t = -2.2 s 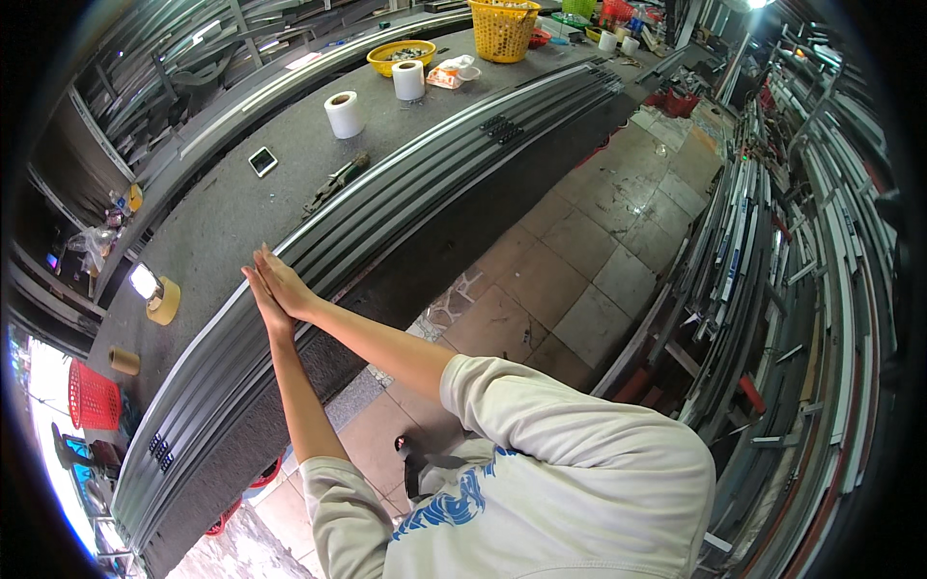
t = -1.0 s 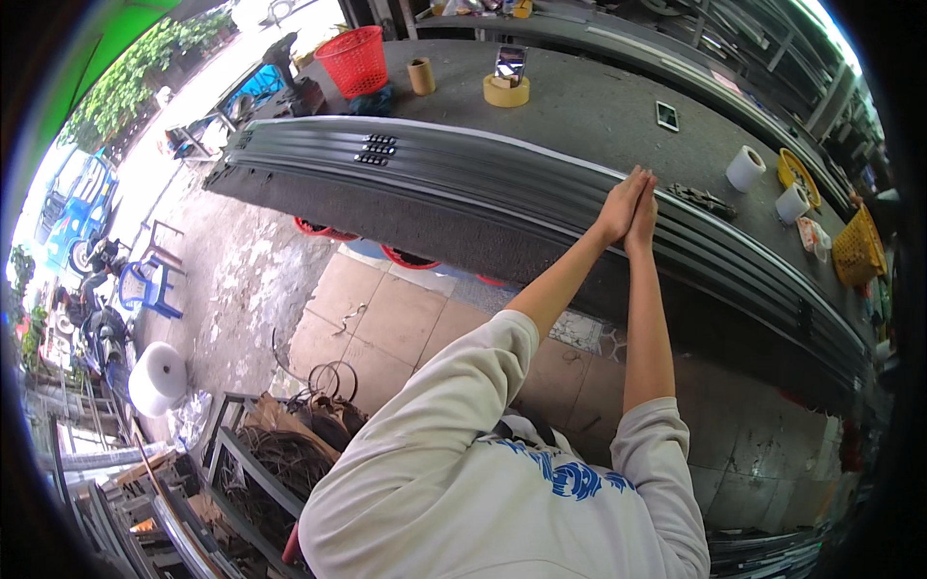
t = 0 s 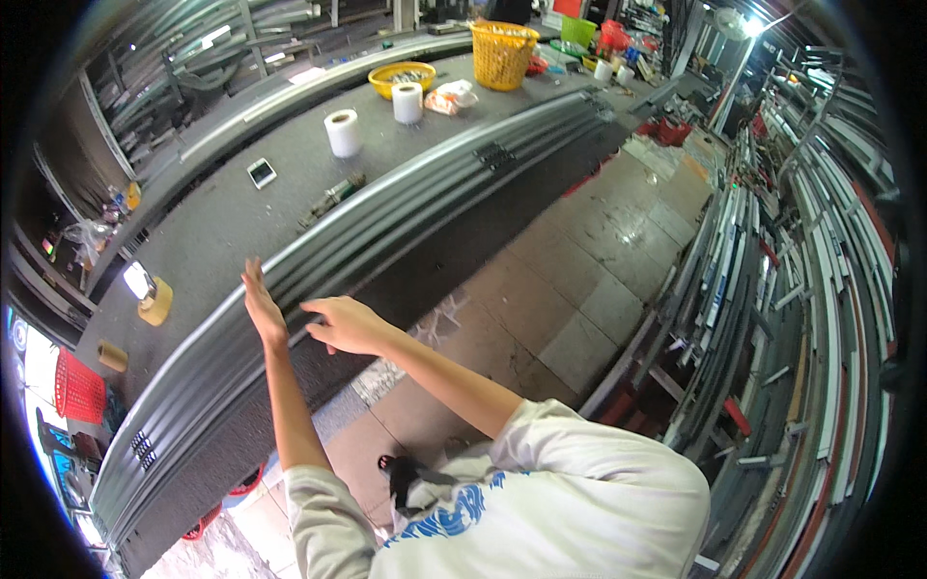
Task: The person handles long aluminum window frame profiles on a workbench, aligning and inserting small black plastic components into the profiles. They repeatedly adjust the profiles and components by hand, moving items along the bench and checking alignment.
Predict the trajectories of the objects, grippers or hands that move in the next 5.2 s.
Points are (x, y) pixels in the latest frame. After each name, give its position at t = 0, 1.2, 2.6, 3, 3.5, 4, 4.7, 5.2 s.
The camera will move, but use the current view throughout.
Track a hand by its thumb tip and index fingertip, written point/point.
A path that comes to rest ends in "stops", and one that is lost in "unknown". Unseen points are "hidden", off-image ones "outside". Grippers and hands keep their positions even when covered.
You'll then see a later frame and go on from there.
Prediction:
bundle of long dark grey aluminum profiles: (322, 272) (367, 323) (406, 372) (405, 374) (407, 376) (353, 389) stops
long dark grey aluminum profile: hidden hidden (365, 341) (365, 341) (365, 341) (365, 341) (326, 334) (329, 340)
left hand: (241, 275)/(248, 260) (228, 422)/(202, 372) (282, 465)/(248, 427) (275, 480)/(253, 434) (294, 473)/(259, 426) (228, 410)/(211, 396) (244, 391)/(231, 387) (248, 389)/(237, 390)
right hand: (309, 330)/(304, 303) (479, 226)/(441, 193) (531, 219)/(558, 207) (524, 218)/(555, 219) (517, 206)/(554, 205) (366, 262)/(354, 242) (379, 271)/(374, 258) (386, 266)/(387, 259)

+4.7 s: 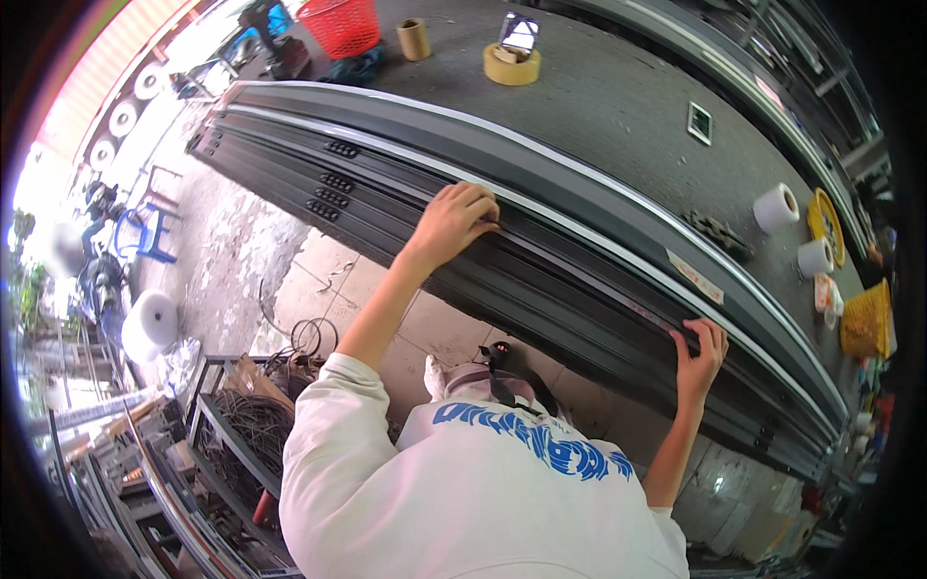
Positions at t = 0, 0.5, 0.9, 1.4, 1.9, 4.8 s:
long dark grey aluminum profile: (579, 265) (574, 269) (576, 273) (585, 287) (549, 286) hidden
left hand: (498, 231)/(494, 215) (502, 235)/(495, 224) (502, 242)/(496, 230) (503, 254)/(500, 239) (480, 247)/(474, 215) unknown
right hand: (678, 333)/(691, 326) (684, 336)/(692, 337) (683, 345)/(695, 328) (687, 349)/(698, 330) (653, 338)/(678, 326) unknown

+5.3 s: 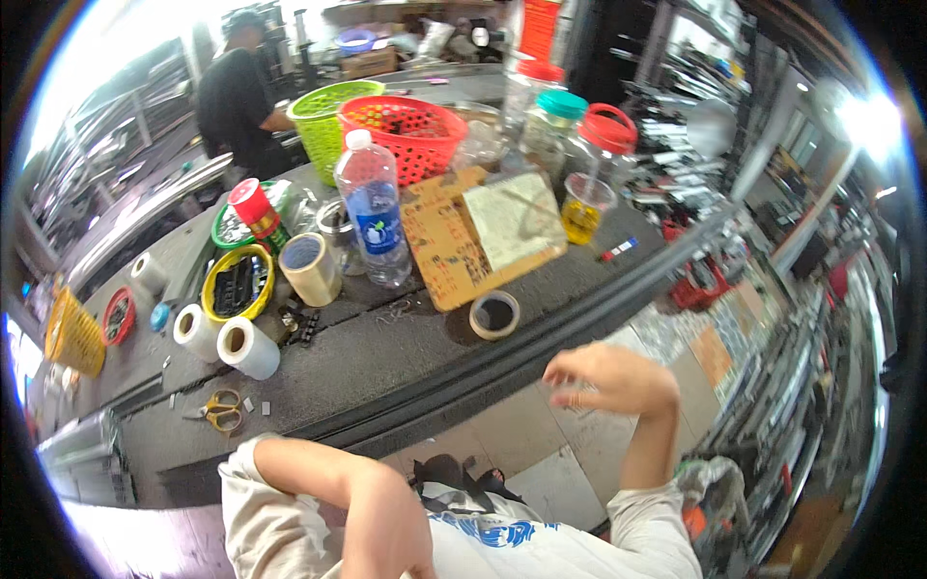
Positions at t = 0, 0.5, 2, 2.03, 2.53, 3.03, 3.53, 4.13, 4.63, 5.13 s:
red perforated plastic basket: (406, 138) (400, 139) (371, 149) (371, 148) (373, 147) (374, 148) (380, 148) (384, 145) (403, 137) (403, 137)
bunch of black plastic components: hidden hidden hidden hidden hidden (379, 146) (379, 146) (382, 149) (428, 95) (364, 536)
left hand: outside (159, 440)/(142, 420) (157, 491)/(109, 494) (158, 488)/(108, 490) (159, 498)/(111, 502) (159, 505)/(107, 502) (176, 517)/(128, 517) (475, 501)/(476, 503) (447, 512)/(442, 510) (400, 542)/(316, 527)
right hand: (549, 405)/(551, 383) (413, 131)/(406, 126) (380, 182)/(373, 184) (381, 182)/(374, 184) (390, 184)/(385, 185) (392, 183)/(390, 184) (403, 189)/(379, 193) (402, 172)/(377, 160) (424, 91)/(421, 79) (376, 497)/(373, 468)

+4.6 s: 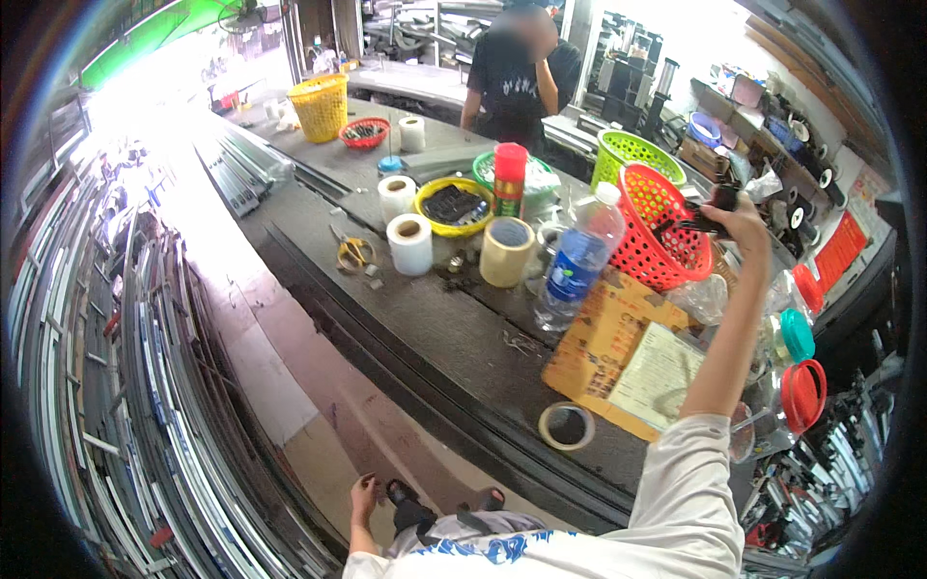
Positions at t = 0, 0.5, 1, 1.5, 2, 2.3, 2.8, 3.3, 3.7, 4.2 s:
bunch of black plastic components: (702, 217) (278, 362) (251, 388) (233, 388) (301, 408) (286, 395) (324, 420) (224, 357) (200, 303) (165, 251)
small black plastic component: hidden hidden hidden hidden hidden hidden (728, 197) (299, 268) (243, 278) (206, 219)
left hand: (373, 478)/(374, 474) (307, 423)/(295, 356) (258, 382)/(266, 374) (230, 372)/(240, 374) (304, 384)/(311, 386) (282, 373)/(289, 373) (310, 408)/(322, 398) (227, 351)/(239, 346) (208, 310)/(219, 312) (167, 259)/(174, 262)
right hand: (703, 212)/(711, 199) (330, 382)/(353, 371) (269, 387)/(278, 385) (284, 386)/(290, 384) (549, 258)/(565, 248) (697, 203)/(710, 188) (722, 217)/(722, 187) (288, 282)/(282, 254) (236, 277)/(237, 269) (206, 223)/(203, 216)

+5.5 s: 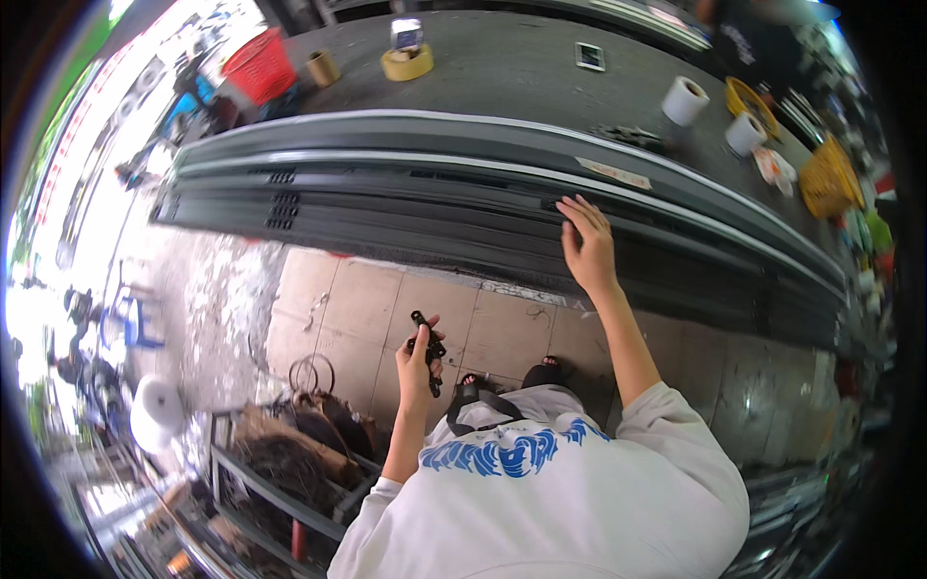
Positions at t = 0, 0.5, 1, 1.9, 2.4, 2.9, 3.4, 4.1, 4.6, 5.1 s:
bunch of black plastic components: (429, 347) (430, 350) (465, 389) (436, 395) (439, 386) (437, 383) (453, 355) (480, 283) (541, 273) (534, 280)
small black plastic component: (558, 207) (534, 199) (545, 205) stops
small black plastic component: hidden hidden hidden (537, 221) (533, 227) (539, 226) (548, 236) stops
small black plastic component: hidden hidden hidden hidden hidden hidden hidden hidden (569, 245) (542, 239)
left hand: (422, 327)/(436, 319) (432, 327)/(447, 323) (478, 394)/(474, 391) (442, 371)/(450, 373) (447, 363)/(455, 363) (444, 357)/(454, 357) (453, 315)/(468, 320) (432, 251)/(454, 250) (539, 274)/(550, 243) (540, 283)/(542, 256)
right hand: (563, 224)/(558, 207) (522, 217)/(540, 192) (471, 382)/(472, 382) (549, 224)/(549, 216) (553, 228)/(553, 228) (564, 222)/(557, 217) (566, 252)/(573, 222) (514, 290)/(514, 287) (569, 236)/(578, 242) (549, 249)/(546, 225)

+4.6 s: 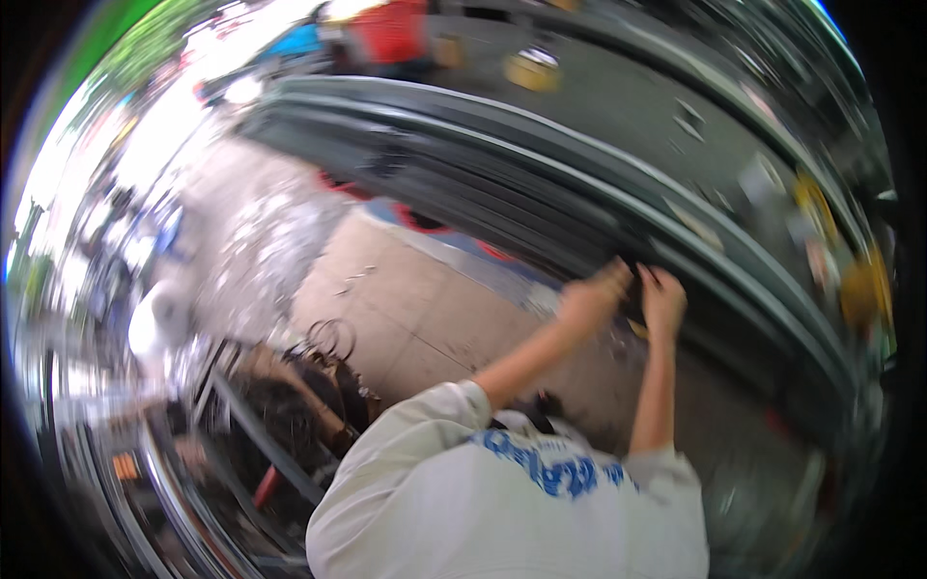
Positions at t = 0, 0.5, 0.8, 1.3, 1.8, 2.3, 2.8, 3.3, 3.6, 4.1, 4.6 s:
bunch of black plastic components: (608, 294) (601, 298) (553, 305) (574, 322) (539, 309) (542, 314) (576, 327) (652, 305) (660, 323) (647, 328) (637, 288)
small black plastic component: (640, 275) (618, 263) (624, 262) (631, 270) stops
left hand: (607, 294)/(624, 269) (606, 302)/(614, 279) (570, 286)/(576, 277) (554, 292)/(571, 296) (522, 294)/(538, 294) (526, 297)/(543, 297) (559, 294)/(580, 294) (622, 293)/(606, 248) (282, 63)/(222, 61) (422, 221)/(443, 217) (615, 282)/(604, 245)
right hand: (642, 267)/(646, 276) (621, 274)/(624, 253) (628, 283)/(632, 260) (590, 340)/(587, 324) (637, 297)/(635, 285) (631, 299)/(632, 285) (588, 325)/(591, 305) (653, 304)/(663, 282) (656, 323)/(663, 293) (644, 317)/(636, 307) (642, 301)/(656, 269)

